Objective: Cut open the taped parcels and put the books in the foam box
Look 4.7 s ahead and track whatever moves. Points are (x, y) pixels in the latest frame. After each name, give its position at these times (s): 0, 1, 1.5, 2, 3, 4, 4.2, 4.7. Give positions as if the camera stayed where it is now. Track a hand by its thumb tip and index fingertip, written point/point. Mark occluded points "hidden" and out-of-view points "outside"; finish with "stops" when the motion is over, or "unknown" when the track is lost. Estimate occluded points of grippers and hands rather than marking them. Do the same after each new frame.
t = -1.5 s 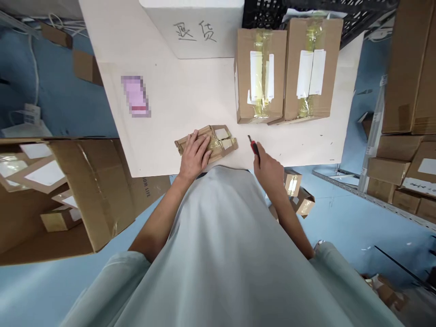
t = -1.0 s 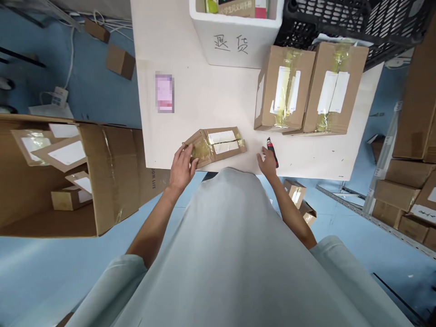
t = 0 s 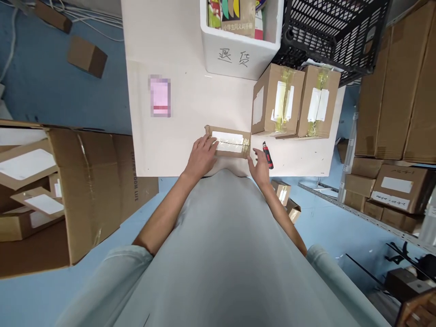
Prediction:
small cardboard parcel: (229, 144) (226, 147) (225, 145) (226, 153) (226, 146) stops
white wrapping sheet: hidden (231, 145) (231, 145) (216, 145) (224, 141) (227, 142) (229, 145) (233, 113)
left hand: (215, 157)/(222, 144) (209, 159)/(214, 162) (212, 156)/(215, 160) (211, 159)/(216, 162) (216, 166)/(218, 162) (223, 143)/(221, 142) (224, 143)/(219, 148) (237, 111)/(230, 107)
right hand: (249, 155)/(249, 149) (244, 136)/(241, 136) (244, 135)/(241, 134) (218, 135)/(214, 129) (249, 132)/(240, 124) (244, 144)/(242, 133) (235, 148)/(238, 132) (240, 112)/(237, 109)

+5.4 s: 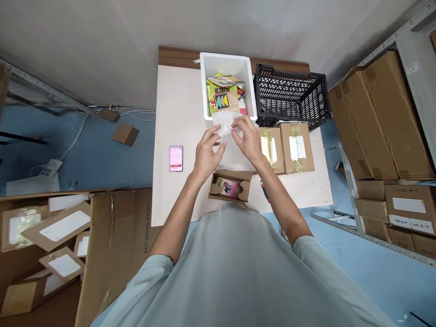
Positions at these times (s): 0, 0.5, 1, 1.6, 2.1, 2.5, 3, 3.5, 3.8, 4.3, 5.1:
small cardboard parcel: (230, 186) (230, 186) (231, 189) (224, 186) (225, 186) (225, 186) (225, 185) (225, 186) (224, 187) (217, 183) (217, 183)
white wrapping sheet: (230, 141) (225, 151) stops
small pink and yellow book: (228, 187) (228, 187) (228, 187) (228, 187) (228, 187) (228, 187) (227, 186) (226, 186) (231, 186) (235, 183) (242, 180)
left hand: (225, 143)/(227, 133) (219, 162)/(220, 157) (216, 195)/(211, 186) (215, 194)/(210, 181) (203, 195)/(198, 183) (204, 200)/(210, 191) (228, 194)/(230, 185) (223, 188)/(218, 184) (222, 188)/(221, 185) (226, 189)/(229, 183) (236, 192)/(229, 188)
right hand: (231, 128)/(227, 127) (233, 155)/(228, 152) (243, 193)/(248, 186) (234, 191)/(233, 182) (242, 197)/(243, 192) (240, 203)/(241, 190) (239, 202)/(241, 186) (239, 202)/(240, 186) (238, 204)/(239, 186) (237, 193)/(234, 185) (247, 177)/(247, 174)

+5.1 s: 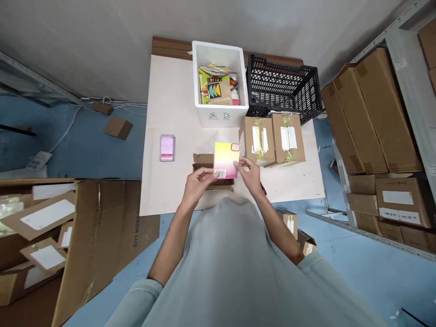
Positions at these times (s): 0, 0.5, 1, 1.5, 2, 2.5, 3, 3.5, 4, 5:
small pink and yellow book: (226, 160) (227, 168) (218, 173) (215, 172) (223, 164) (231, 158) (228, 175) (226, 98) (234, 87) (234, 87)
left hand: (221, 173)/(216, 173) (226, 184)/(225, 177) (205, 177)/(205, 167) (195, 173)/(197, 174) (208, 166)/(209, 164) (224, 152)/(219, 159) (223, 169)/(221, 170) (217, 105)/(209, 91) (202, 140)/(200, 135) (215, 146)/(216, 140)
right hand: (234, 160)/(235, 160) (225, 170)/(225, 173) (217, 178)/(218, 173) (220, 173)/(220, 176) (236, 166)/(232, 166) (244, 156)/(242, 163) (242, 171)/(236, 171) (237, 110)/(237, 98) (227, 142)/(229, 137) (215, 138)/(215, 139)

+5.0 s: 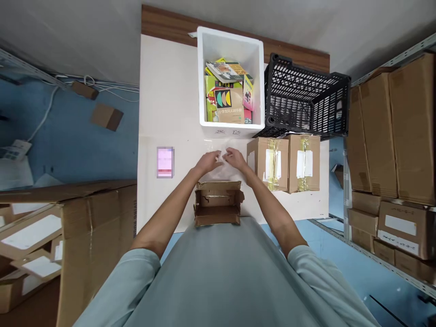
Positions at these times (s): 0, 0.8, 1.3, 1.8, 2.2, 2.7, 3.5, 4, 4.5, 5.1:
small cardboard parcel: (218, 202) (218, 202) (218, 202) (218, 202) (222, 207) (286, 244) (326, 290) hidden hidden hidden
white wrapping sheet: (221, 162) (226, 210) (219, 203) (220, 198) (222, 205) (282, 237) (322, 282) hidden hidden hidden
long taped cardboard parcel: (269, 163) (269, 163) (269, 163) (269, 163) (269, 163) (269, 163) (269, 163) (269, 163) (269, 163) (250, 175)
left hand: (221, 165)/(222, 155) (219, 209)/(221, 205) (211, 213)/(217, 201) (202, 207)/(193, 198) (206, 216)/(203, 203) (268, 242)/(263, 220) (326, 282)/(320, 267) (312, 246)/(305, 235) (267, 228)/(259, 215) (221, 199)/(214, 180)
right hand: (223, 156)/(223, 156) (229, 221)/(226, 201) (230, 206)/(224, 204) (244, 205)/(249, 193) (238, 213)/(241, 202) (304, 264)/(295, 246) (339, 314)/(326, 300) (317, 249)/(310, 241) (275, 194)/(269, 197) (270, 194)/(264, 191)

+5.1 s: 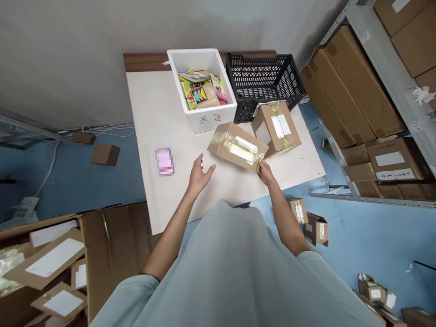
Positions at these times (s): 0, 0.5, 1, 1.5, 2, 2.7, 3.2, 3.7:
long taped cardboard parcel: (238, 147) (228, 170) (230, 179) (229, 174) (227, 176) (228, 171) (229, 177) (238, 172)
left hand: (215, 164)/(206, 154) (211, 179)/(204, 173) (220, 199)/(207, 184) (215, 193)/(210, 187) (207, 183)/(209, 183) (209, 190)/(206, 186) (208, 183)/(207, 185) (230, 186)/(223, 176)

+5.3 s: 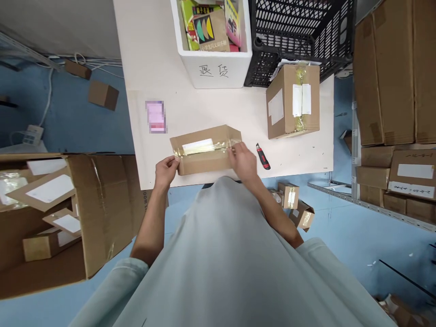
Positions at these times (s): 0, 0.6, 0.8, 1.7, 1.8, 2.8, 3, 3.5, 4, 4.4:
red and black utility knife: (263, 157) (263, 157) (263, 157) (263, 157) (263, 157) (263, 157) (263, 157) (260, 151) (253, 157) (242, 151)
long taped cardboard parcel: (206, 151) (225, 162) (221, 163) (215, 149) (213, 154) (222, 153) (222, 153) (221, 152) (215, 155) (203, 154)
wide taped cardboard parcel: (294, 101) (294, 101) (294, 101) (294, 101) (294, 101) (288, 105) (278, 101) (274, 99) stops
left hand: (180, 158)/(180, 158) (203, 174)/(202, 169) (195, 168)/(195, 162) (187, 151)/(186, 151) (188, 157)/(187, 156) (272, 133)/(273, 129) (264, 132)/(264, 123) (212, 145)/(207, 138) (190, 158)/(184, 153) (176, 156)/(180, 153)
right hand: (227, 147)/(229, 150) (254, 167)/(256, 169) (250, 161)/(252, 165) (249, 149)/(248, 154) (246, 154)/(244, 158) (298, 131)/(298, 127) (291, 127)/(290, 124) (259, 159)/(261, 152) (253, 153)/(255, 150) (243, 147)/(244, 143)

